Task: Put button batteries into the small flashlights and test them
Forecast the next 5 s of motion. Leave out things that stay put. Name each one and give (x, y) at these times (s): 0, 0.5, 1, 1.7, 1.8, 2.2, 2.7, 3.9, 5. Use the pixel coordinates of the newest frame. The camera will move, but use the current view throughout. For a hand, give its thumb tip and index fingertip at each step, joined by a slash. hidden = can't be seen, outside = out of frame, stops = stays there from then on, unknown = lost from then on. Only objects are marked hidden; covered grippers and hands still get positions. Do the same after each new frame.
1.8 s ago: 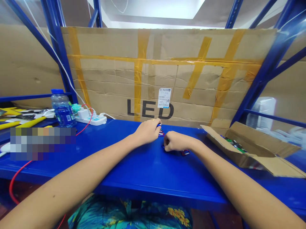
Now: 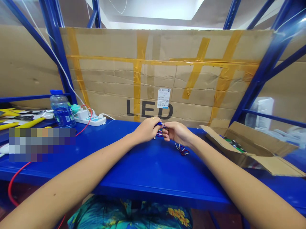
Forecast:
blue mini flashlight: (160, 124) (158, 124) (159, 124) (160, 124) (160, 124) (155, 120) (158, 125) stops
left hand: (160, 126)/(161, 128) (159, 125)/(159, 127) (161, 126)/(161, 126) (159, 126)/(162, 126) (158, 126)/(161, 126) (156, 121)/(157, 120) (159, 126)/(163, 123) (142, 102)/(154, 112) (146, 104)/(156, 116)

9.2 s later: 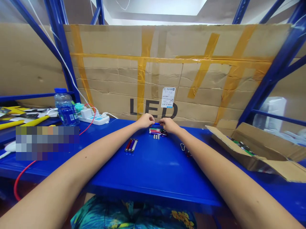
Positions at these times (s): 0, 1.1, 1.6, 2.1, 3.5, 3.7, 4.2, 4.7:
silver mini flashlight: (134, 146) (134, 146) (134, 146) (137, 146) (171, 133) stops
left hand: (156, 123)/(155, 124) (152, 127)/(154, 128) (141, 132)/(141, 133) (137, 140)/(139, 140) (154, 135)/(155, 135) (155, 137)/(156, 137) (152, 138)/(153, 138) (149, 137)/(154, 139)
right hand: (163, 124)/(158, 125) (162, 127)/(157, 129) (152, 136)/(145, 136) (144, 145)/(138, 147) (171, 136)/(173, 136) (171, 136)/(173, 136) (170, 138)/(172, 137) (169, 137)/(168, 133)

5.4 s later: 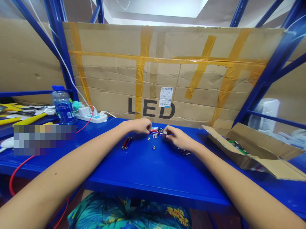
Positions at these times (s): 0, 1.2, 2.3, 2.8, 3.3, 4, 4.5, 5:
left hand: (147, 133)/(149, 133) (163, 131)/(166, 132) (147, 139)/(148, 139) (153, 130)/(153, 131) (165, 128)/(167, 128) (150, 132)/(151, 133) (144, 140)/(145, 141) (156, 134)/(157, 134)

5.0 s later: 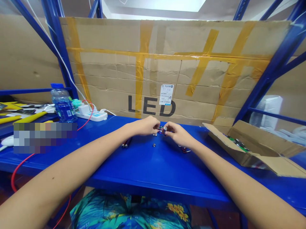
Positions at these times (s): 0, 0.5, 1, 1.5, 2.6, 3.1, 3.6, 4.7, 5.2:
silver mini flashlight: (165, 128) (166, 125) (165, 123) (159, 115) (166, 124) (164, 127) (165, 129) (164, 128) (163, 124)
silver flashlight end cap: (154, 146) (154, 146) (154, 146) (155, 145) (169, 125) (168, 127) (168, 129) (167, 128) (165, 124)
left hand: (156, 131)/(157, 132) (166, 125)/(166, 127) (166, 124)/(164, 124) (159, 117)/(161, 116) (166, 124)/(164, 130) (166, 128)/(165, 129) (164, 130)/(162, 131) (164, 128)/(161, 131) (160, 124)/(159, 126)
right hand: (165, 133)/(164, 131) (164, 130)/(165, 128) (162, 128)/(164, 125) (156, 144)/(157, 145) (166, 126)/(170, 127) (165, 128)/(169, 129) (164, 129)/(169, 131) (166, 127)/(168, 130) (178, 139)/(181, 140)

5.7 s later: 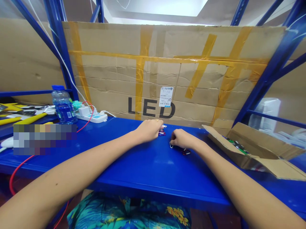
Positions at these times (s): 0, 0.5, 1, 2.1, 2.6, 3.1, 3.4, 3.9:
silver carabiner clip: (172, 144) (168, 145) (167, 133) (167, 125) (170, 125) (171, 126) (172, 123) (173, 123)
left hand: (161, 127)/(159, 129) (159, 127)/(160, 129) (162, 126)/(161, 127) (165, 123)/(160, 127) (165, 123)/(163, 124) (165, 128)/(163, 129) (162, 124)/(162, 124) (161, 122)/(162, 122)
right hand: (172, 143)/(173, 144) (166, 143)/(172, 147) (166, 135)/(169, 139) (168, 124)/(169, 125) (173, 126)/(171, 129) (174, 129)/(170, 130) (175, 123)/(172, 124) (178, 123)/(169, 123)

